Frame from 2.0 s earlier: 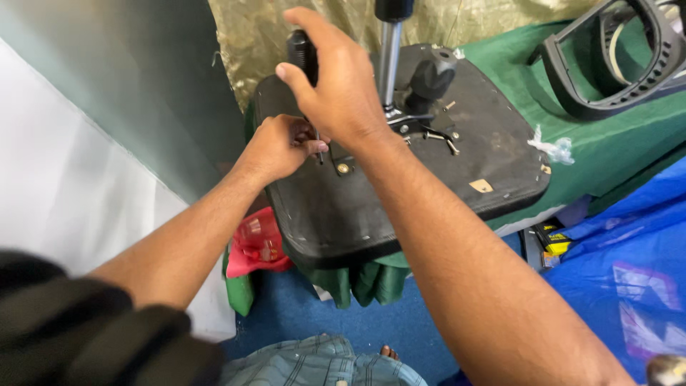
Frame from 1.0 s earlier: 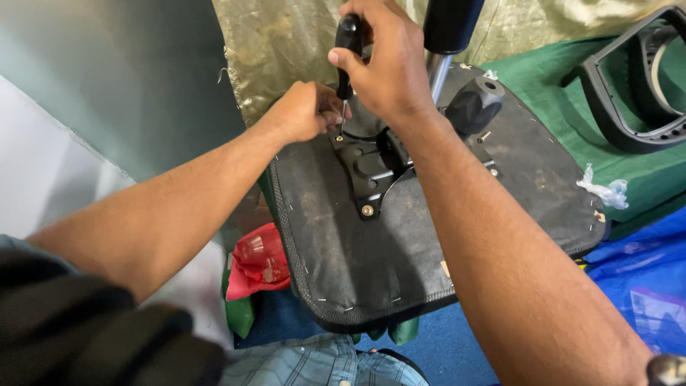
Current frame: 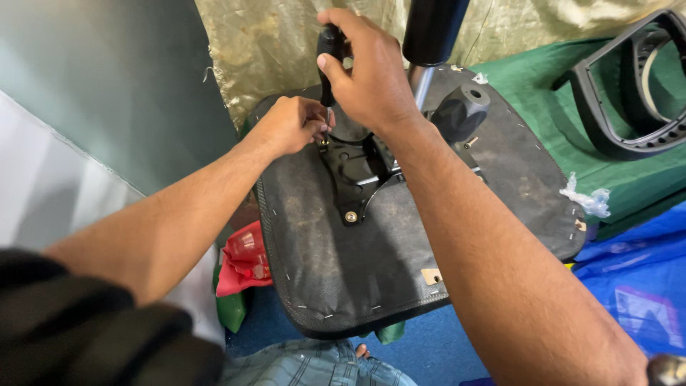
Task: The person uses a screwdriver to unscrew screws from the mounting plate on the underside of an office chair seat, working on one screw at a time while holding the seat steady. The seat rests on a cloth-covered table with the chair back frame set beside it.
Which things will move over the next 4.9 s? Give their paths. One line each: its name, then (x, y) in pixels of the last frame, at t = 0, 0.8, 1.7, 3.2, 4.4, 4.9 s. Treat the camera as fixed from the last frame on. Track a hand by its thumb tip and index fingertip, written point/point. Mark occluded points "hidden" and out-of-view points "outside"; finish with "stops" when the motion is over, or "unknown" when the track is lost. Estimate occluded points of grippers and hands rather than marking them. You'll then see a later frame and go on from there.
right hand: (324, 59)/(324, 16) (321, 66)/(314, 19) (313, 52)/(311, 23) (326, 47)/(328, 0) (325, 65)/(318, 11) (330, 55)/(329, 6)

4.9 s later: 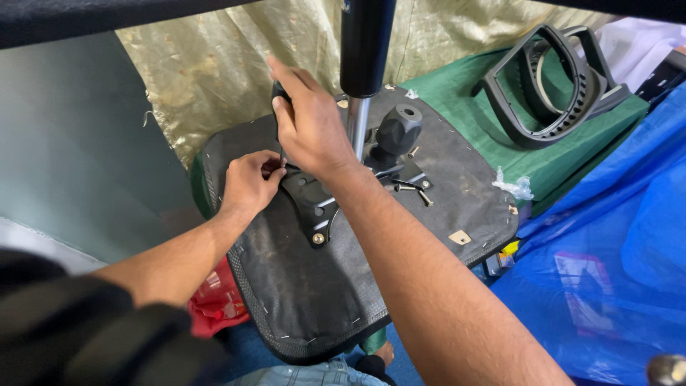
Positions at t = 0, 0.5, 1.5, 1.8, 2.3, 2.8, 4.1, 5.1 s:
right hand: (276, 99)/(268, 57) (272, 91)/(263, 54) (269, 86)/(259, 48) (264, 94)/(269, 70) (251, 97)/(252, 69) (264, 92)/(267, 67) (271, 74)/(261, 50) (265, 83)/(251, 47)

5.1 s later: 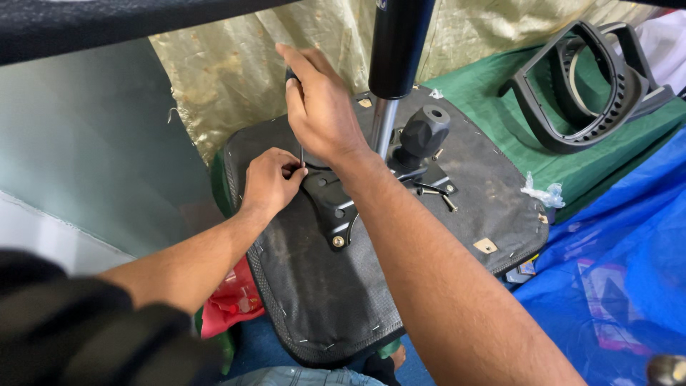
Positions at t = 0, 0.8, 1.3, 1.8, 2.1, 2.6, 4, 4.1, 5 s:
right hand: (290, 81)/(279, 44) (292, 72)/(286, 37) (298, 72)/(292, 36) (291, 74)/(279, 39) (286, 86)/(284, 55) (285, 90)/(280, 55) (287, 95)/(278, 59) (284, 95)/(280, 59) (295, 87)/(278, 52)

